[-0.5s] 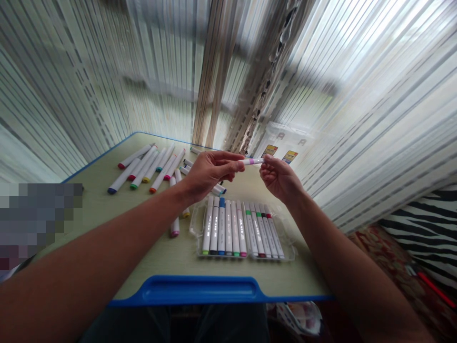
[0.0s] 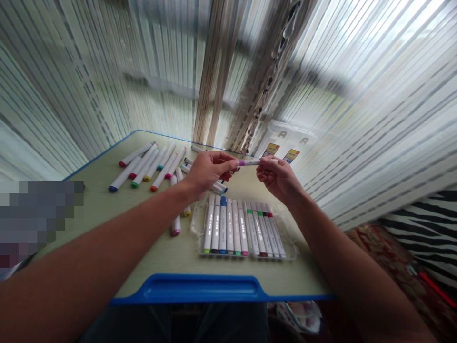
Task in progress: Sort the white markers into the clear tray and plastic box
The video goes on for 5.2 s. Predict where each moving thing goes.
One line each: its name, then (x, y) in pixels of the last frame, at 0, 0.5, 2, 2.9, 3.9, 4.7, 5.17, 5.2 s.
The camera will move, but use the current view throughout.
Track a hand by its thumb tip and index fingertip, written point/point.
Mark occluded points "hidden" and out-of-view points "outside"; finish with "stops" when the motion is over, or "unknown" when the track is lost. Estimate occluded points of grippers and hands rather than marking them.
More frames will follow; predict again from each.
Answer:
white marker with purple band: (251, 163) (241, 172) (253, 160) (250, 163) (242, 165) (247, 163) (245, 174) (245, 174)
left hand: (241, 165)/(238, 164) (246, 173)/(242, 171) (244, 161)/(248, 156) (238, 162)/(242, 161) (231, 160)/(231, 162) (232, 161)/(236, 163) (245, 177)/(241, 182) (246, 177)/(241, 183)
right hand: (260, 159)/(263, 163) (246, 174)/(250, 175) (263, 161)/(260, 159) (258, 159)/(260, 164) (251, 167)/(249, 166) (260, 159)/(257, 162) (244, 175)/(245, 177) (244, 175)/(245, 177)

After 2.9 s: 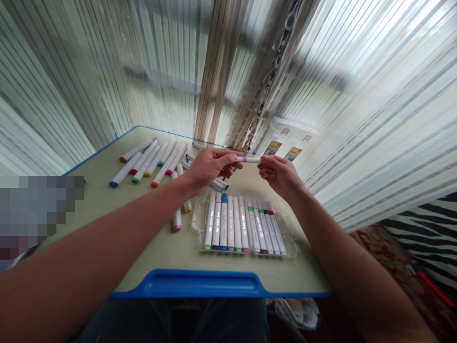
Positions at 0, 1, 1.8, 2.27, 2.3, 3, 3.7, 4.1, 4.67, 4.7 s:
white marker with purple band: (251, 160) (243, 162) (249, 160) (246, 171) (246, 171) (249, 160) (247, 162) (244, 171) (243, 167) (243, 166)
left hand: (240, 158)/(244, 158) (233, 157)/(232, 159) (233, 158)/(238, 160) (247, 174)/(243, 179) (247, 174)/(242, 180) (232, 159)/(240, 159) (235, 163)/(236, 164) (246, 173)/(240, 174) (239, 165)/(239, 168) (238, 164)/(238, 167)
right hand: (260, 156)/(262, 161) (253, 164)/(251, 163) (262, 156)/(259, 160) (246, 172)/(247, 174) (246, 172)/(247, 174) (261, 156)/(257, 158) (259, 156)/(252, 160) (247, 171)/(246, 171) (252, 164)/(250, 166) (254, 162)/(251, 164)

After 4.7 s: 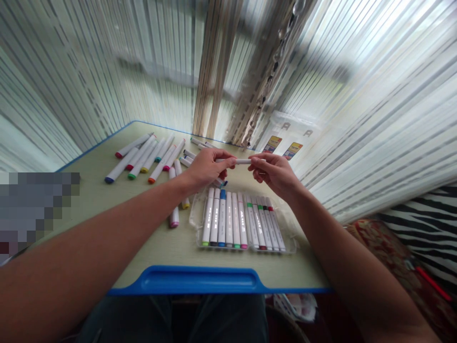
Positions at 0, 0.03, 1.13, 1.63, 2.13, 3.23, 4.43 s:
left hand: (238, 161)/(237, 164) (237, 159)/(237, 162) (238, 161)/(238, 164) (250, 172)/(241, 176) (234, 155)/(234, 165) (242, 166)/(238, 168) (235, 154)/(236, 159)
right hand: (251, 159)/(249, 162) (253, 157)/(250, 160) (253, 157)/(253, 165) (244, 167)/(245, 173) (259, 150)/(250, 155) (249, 163)/(249, 167) (263, 144)/(255, 157)

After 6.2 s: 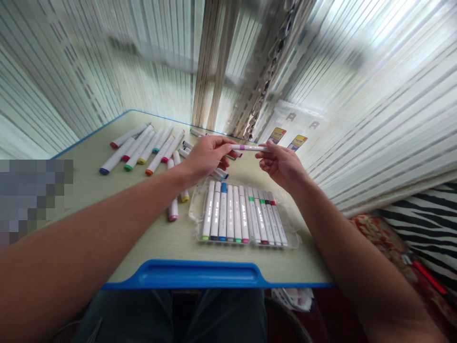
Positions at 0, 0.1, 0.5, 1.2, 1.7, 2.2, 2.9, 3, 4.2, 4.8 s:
white marker with purple band: (249, 148) (249, 149) (240, 157) (249, 156) (252, 147) (248, 159) (244, 145) (243, 145) (247, 151) (249, 148)
left hand: (234, 147)/(239, 149) (235, 148)/(238, 150) (248, 159)/(245, 158) (263, 165)/(261, 161) (240, 146)/(246, 145) (252, 162)/(249, 162) (238, 145)/(239, 145) (238, 144)/(239, 146) (244, 147)/(240, 160) (240, 143)/(242, 148)
right hand: (266, 136)/(260, 147) (263, 139)/(257, 148) (247, 162)/(244, 162) (248, 170)/(243, 162) (266, 143)/(261, 147) (249, 158)/(250, 159) (268, 136)/(259, 146) (266, 138)/(259, 148) (260, 144)/(254, 154) (264, 141)/(258, 158)

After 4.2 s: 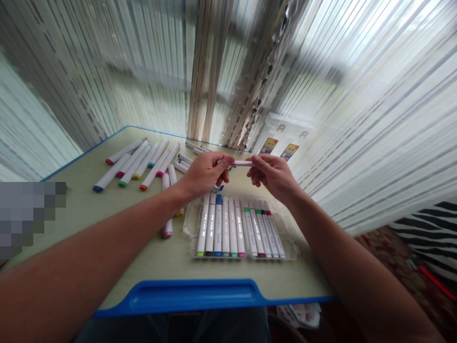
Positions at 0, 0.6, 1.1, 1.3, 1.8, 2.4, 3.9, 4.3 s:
white marker with purple band: (241, 163) (242, 160) (239, 166) (245, 168) (239, 165) (246, 158) (234, 180) (241, 171)
left hand: (237, 159)/(234, 172) (233, 155)/(235, 160) (251, 167)/(248, 163) (256, 177)/(256, 169) (246, 164)/(245, 160) (231, 164)/(230, 164) (230, 178)/(234, 182) (232, 176)/(233, 176)
right hand: (252, 156)/(247, 165) (256, 153)/(252, 169) (239, 179)/(237, 176) (239, 178)/(235, 175) (238, 178)/(237, 177) (254, 157)/(256, 154) (229, 187)/(227, 178) (242, 174)/(241, 171)

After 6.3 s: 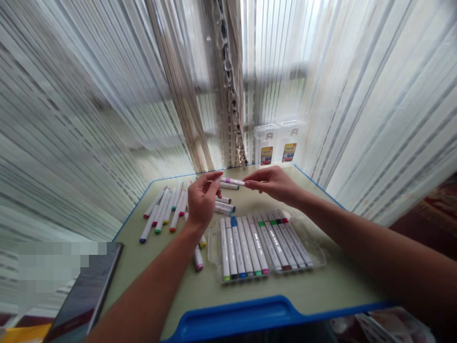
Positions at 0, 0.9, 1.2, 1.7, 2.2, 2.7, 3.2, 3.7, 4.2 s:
white marker with purple band: (231, 181) (255, 170) (284, 180) (298, 222) (299, 222) (299, 227) (297, 230) stops
left hand: (221, 180)/(223, 174) (236, 188)/(234, 174) (247, 197)/(249, 186) (299, 236)/(298, 231) (327, 276)/(321, 271) (336, 286)/(331, 280) (330, 276)/(328, 272) (330, 277)/(327, 271) (329, 277)/(322, 276)
right hand: (242, 185)/(242, 184) (249, 172)/(253, 142) (278, 170)/(275, 155) (286, 201)/(277, 194) (286, 201)/(285, 197) (286, 210)/(285, 206) (285, 214)/(283, 209) (288, 216)/(285, 209) (288, 218)/(285, 210)

